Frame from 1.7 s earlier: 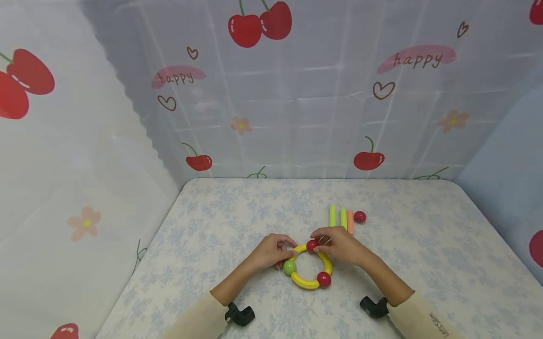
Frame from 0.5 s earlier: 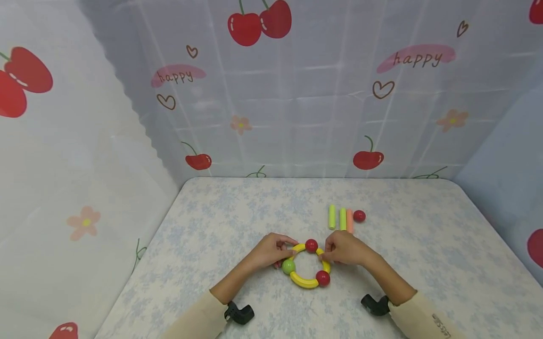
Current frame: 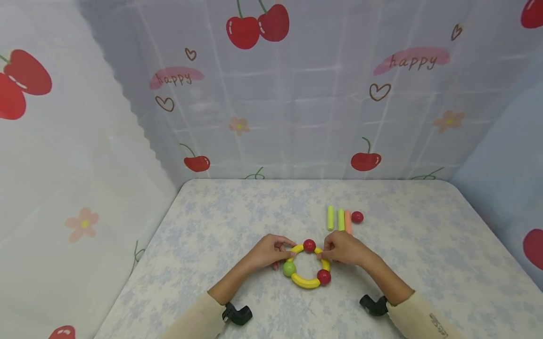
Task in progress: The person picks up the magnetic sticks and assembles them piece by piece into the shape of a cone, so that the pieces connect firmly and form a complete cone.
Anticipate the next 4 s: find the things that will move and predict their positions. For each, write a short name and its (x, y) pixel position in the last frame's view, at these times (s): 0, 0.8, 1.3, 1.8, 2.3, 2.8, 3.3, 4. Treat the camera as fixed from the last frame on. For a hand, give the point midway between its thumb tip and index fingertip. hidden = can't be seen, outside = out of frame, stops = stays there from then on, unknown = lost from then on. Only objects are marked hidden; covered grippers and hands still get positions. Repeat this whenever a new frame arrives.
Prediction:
peach magnetic stick: (348, 222) (347, 223) (347, 223) (350, 229) (351, 232) (344, 227) (329, 226) (317, 224)
right hand: (325, 258) (353, 226) (353, 230) (356, 239) (355, 239) (347, 233) (331, 231) (319, 231)

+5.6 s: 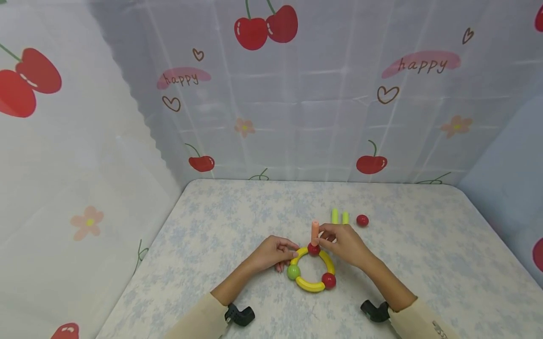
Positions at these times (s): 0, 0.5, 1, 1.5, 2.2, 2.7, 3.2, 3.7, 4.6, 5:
peach magnetic stick: (315, 234) (315, 234) (315, 235) (318, 236) (334, 241) (335, 242) (335, 243) (340, 250) (342, 267) (342, 267)
left hand: (302, 252) (302, 253) (300, 259) (300, 263) (299, 255) (299, 246) (294, 265) (300, 255) (305, 250) (304, 251)
right hand: (318, 241) (319, 243) (321, 249) (324, 248) (336, 255) (339, 256) (336, 257) (341, 264) (344, 267) (350, 231)

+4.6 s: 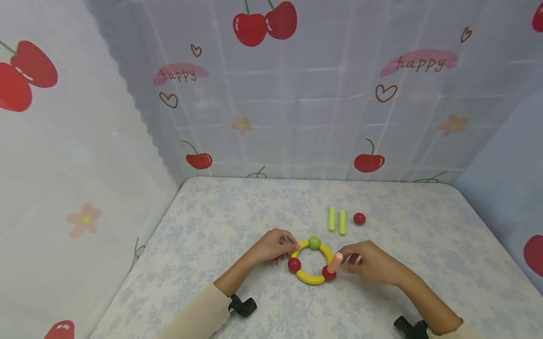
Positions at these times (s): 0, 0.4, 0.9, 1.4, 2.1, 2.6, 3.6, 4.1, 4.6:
lime green magnetic stick: (343, 222) (343, 222) (343, 223) (342, 223) (339, 222) (328, 216) (316, 230) stops
right hand: (340, 265) (347, 229) (347, 226) (346, 230) (342, 228) (331, 224) (319, 238) (318, 239) (322, 243)

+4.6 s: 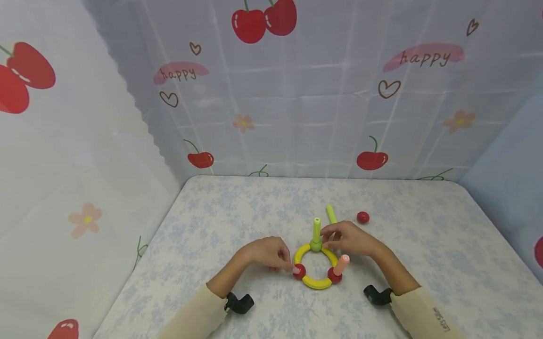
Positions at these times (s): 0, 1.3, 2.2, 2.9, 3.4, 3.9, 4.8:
peach magnetic stick: (341, 265) (318, 273) (293, 261) stops
lime green magnetic stick: (316, 231) (335, 239) (336, 258) stops
left hand: (293, 272) (294, 257) (303, 245) (298, 251) stops
right hand: (324, 242) (339, 255) (346, 276) (340, 222) (335, 220) (333, 221) (328, 226)

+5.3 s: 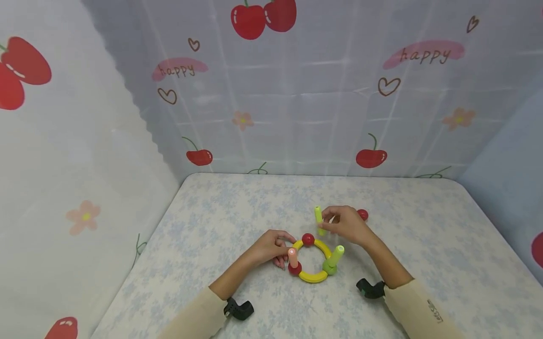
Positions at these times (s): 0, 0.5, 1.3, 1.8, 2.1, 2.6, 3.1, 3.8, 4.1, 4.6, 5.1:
lime green magnetic stick: (320, 221) (312, 224) stops
red magnetic ball: (362, 215) (362, 215) (362, 215) (362, 215) (362, 215) (361, 214) (357, 213) (334, 205) (325, 206) (317, 209) (315, 211)
right hand: (322, 225) (314, 228) (317, 226) (340, 211) (354, 205) (364, 211) (358, 212) (338, 207) (330, 208) (321, 211) (319, 212)

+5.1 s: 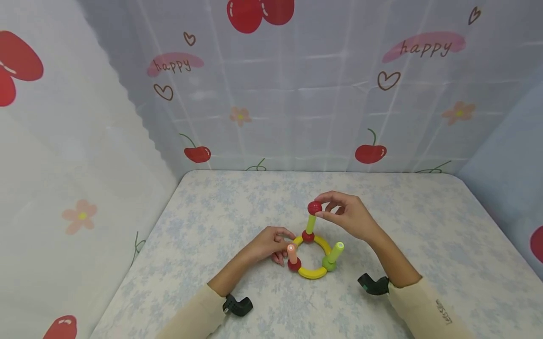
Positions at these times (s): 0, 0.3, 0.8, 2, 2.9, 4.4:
red magnetic ball: (315, 208) (314, 208) (314, 209) (309, 225) (308, 229) (308, 229)
right hand: (318, 209) (318, 210) (317, 210) (313, 226) (332, 206) (331, 247)

